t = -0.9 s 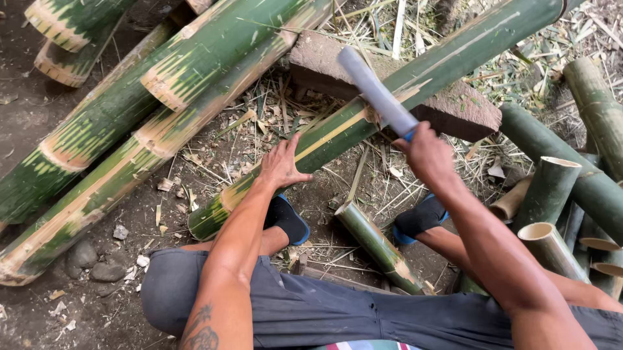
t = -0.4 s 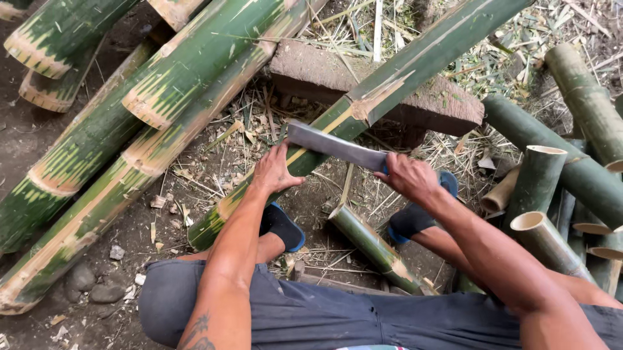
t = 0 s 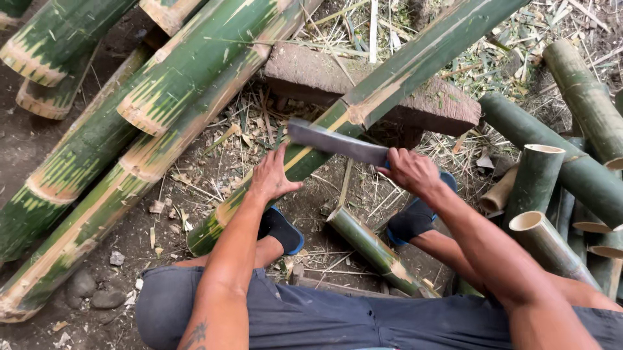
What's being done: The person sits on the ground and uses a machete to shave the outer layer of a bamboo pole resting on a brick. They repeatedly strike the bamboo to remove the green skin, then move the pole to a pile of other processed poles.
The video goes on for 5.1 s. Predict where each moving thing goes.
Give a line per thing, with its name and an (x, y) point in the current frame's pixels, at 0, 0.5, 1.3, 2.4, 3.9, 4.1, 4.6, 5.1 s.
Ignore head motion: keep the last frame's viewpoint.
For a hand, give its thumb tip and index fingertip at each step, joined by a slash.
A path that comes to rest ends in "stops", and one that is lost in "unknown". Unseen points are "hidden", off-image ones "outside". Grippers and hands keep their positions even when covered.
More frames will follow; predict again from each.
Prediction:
machete with blue handle: (344, 146) (405, 80) (373, 112) (350, 138) (379, 108) (364, 121) (399, 87) (357, 129)
long green bamboo pole: (357, 111) (360, 98) (352, 97) (356, 101) (345, 97) (351, 98) (350, 100) (355, 98)
left hand: (300, 189)/(283, 142) (314, 170)/(294, 121) (307, 157)/(292, 119) (312, 153)/(301, 123) (315, 146)/(296, 107) (317, 152)/(298, 112) (313, 159)/(297, 111) (315, 163)/(297, 110)
right hand: (397, 158)/(413, 153) (408, 134)/(426, 135) (395, 152)/(409, 154) (391, 156)/(410, 154) (401, 152)/(415, 154) (398, 143)/(414, 145) (413, 127)/(425, 134) (406, 147)/(422, 147)

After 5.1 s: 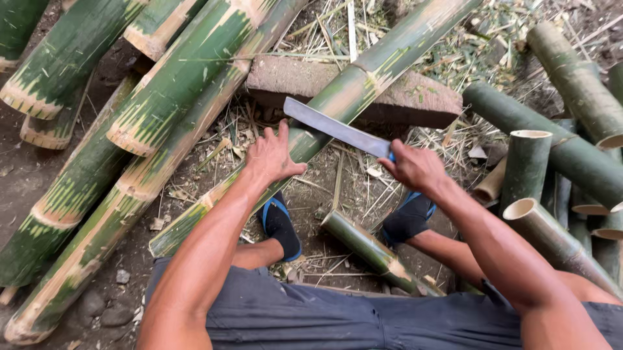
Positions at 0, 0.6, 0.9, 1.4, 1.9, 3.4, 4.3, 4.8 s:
machete with blue handle: (343, 132) (427, 87) (352, 118) (351, 133) (381, 93) (373, 108) (382, 89) (360, 116)
left hand: (303, 170)/(281, 120) (306, 148)/(281, 125) (305, 161)/(280, 126) (305, 163)/(279, 125) (307, 163)/(279, 121) (302, 163)/(280, 118) (302, 160)/(282, 120) (301, 157)/(280, 118)
right hand: (392, 146)/(410, 144) (435, 124)/(452, 128) (387, 153)/(403, 150) (394, 156)/(408, 151) (395, 138)/(414, 143) (398, 145)/(414, 146) (395, 132)/(412, 139) (393, 139)/(409, 142)

